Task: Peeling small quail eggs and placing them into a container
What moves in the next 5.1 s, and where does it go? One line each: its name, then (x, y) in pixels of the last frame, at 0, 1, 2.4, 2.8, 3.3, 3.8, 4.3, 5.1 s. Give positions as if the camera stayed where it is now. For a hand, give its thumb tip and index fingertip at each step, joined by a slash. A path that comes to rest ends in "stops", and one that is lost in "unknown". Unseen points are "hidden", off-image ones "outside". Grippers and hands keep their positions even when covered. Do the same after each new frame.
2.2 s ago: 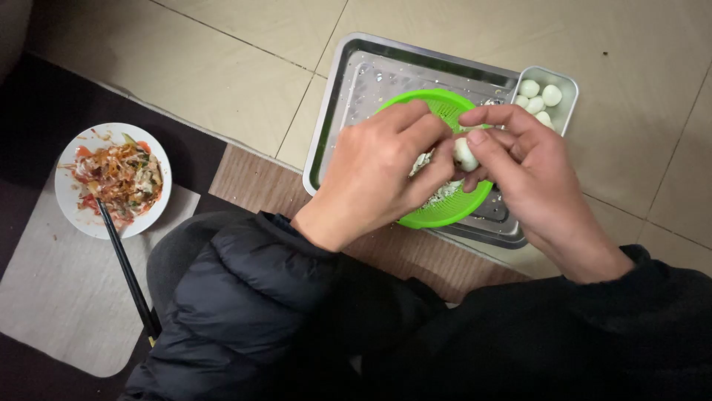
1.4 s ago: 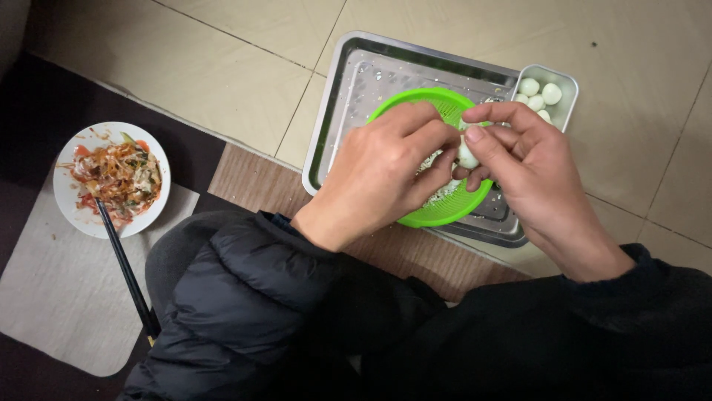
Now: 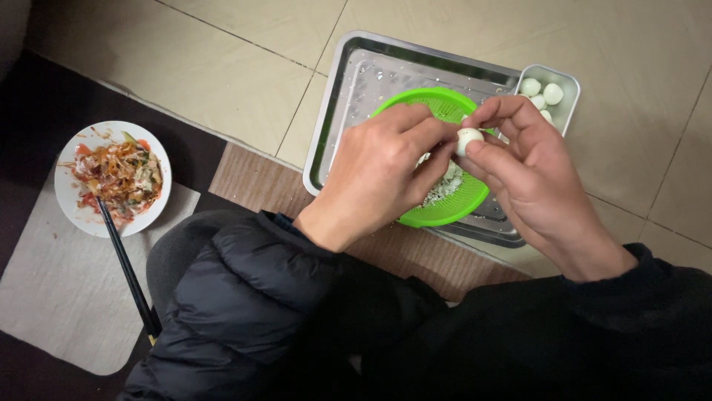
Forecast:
left hand: (440, 146)/(451, 133) (444, 147)/(438, 141) (445, 150)/(452, 131) (445, 135)/(436, 136) (439, 142)/(446, 133) (441, 147)/(439, 141) stops
right hand: (474, 150)/(476, 120) (472, 152)/(465, 113) (471, 149)/(463, 116) (479, 138)/(465, 110) (481, 133)/(476, 117) (472, 146)/(474, 127) (476, 137)/(474, 122) (476, 138)/(471, 123)

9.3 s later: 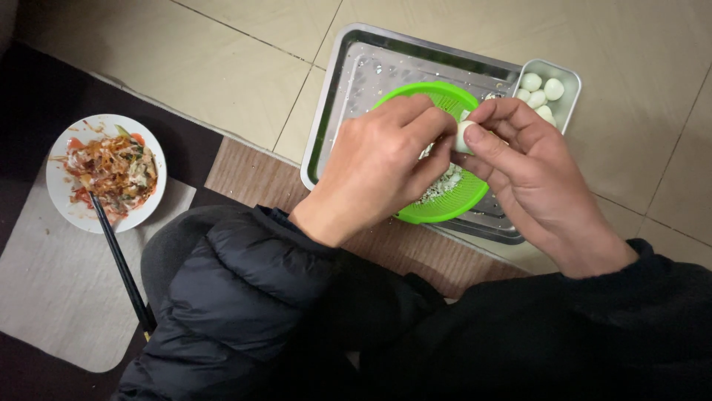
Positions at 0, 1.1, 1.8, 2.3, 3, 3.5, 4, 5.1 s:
right hand: (475, 135)/(472, 120) (486, 126)/(467, 108) (461, 149)/(464, 110) (457, 154)/(458, 117) (458, 156)/(456, 120) (460, 155)/(458, 119) (456, 159)/(451, 123) (457, 158)/(454, 124)

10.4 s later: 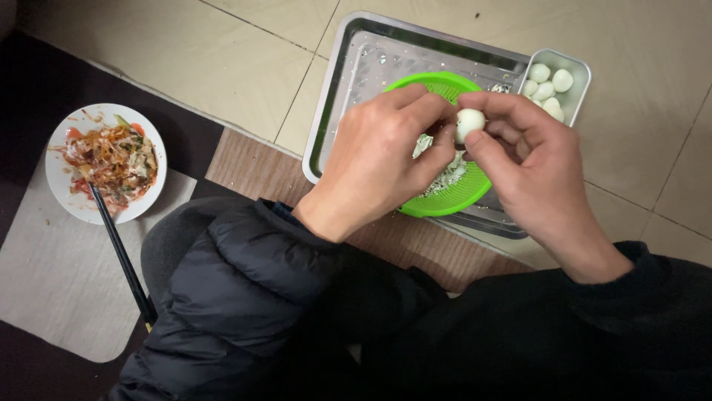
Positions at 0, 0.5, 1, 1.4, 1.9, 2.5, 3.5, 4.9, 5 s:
left hand: (444, 132)/(442, 129) (443, 131)/(438, 128) (444, 131)/(441, 127) (449, 128)/(444, 124) (450, 132)/(446, 120) (444, 131)/(443, 124) (446, 128)/(448, 116) (445, 130)/(444, 122) (444, 130)/(442, 126)
right hand: (470, 143)/(462, 108) (466, 146)/(462, 111) (468, 145)/(464, 108) (475, 136)/(464, 107) (469, 143)/(460, 109) (469, 145)/(461, 107) (461, 147)/(452, 110) (473, 137)/(475, 96) (472, 141)/(479, 98)

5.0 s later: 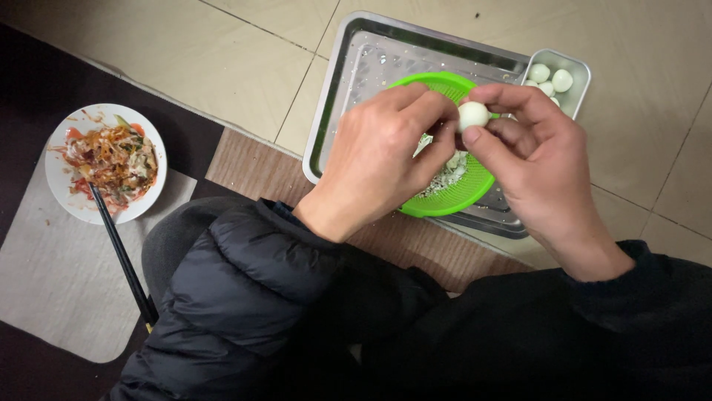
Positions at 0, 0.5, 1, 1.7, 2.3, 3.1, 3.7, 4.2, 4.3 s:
left hand: (444, 130)/(442, 126) (446, 128)/(441, 125) (445, 129)/(438, 125) (444, 132)/(438, 129) (447, 131)/(444, 124) (448, 128)/(444, 122) (447, 137)/(437, 132) (450, 129)/(457, 97) (456, 131)/(459, 108)
right hand: (472, 141)/(479, 98) (470, 144)/(476, 105) (468, 145)/(473, 108) (466, 145)/(473, 106) (469, 141)/(476, 104) (471, 137)/(476, 101) (464, 147)/(474, 106) (480, 130)/(478, 96) (481, 129)/(478, 96)

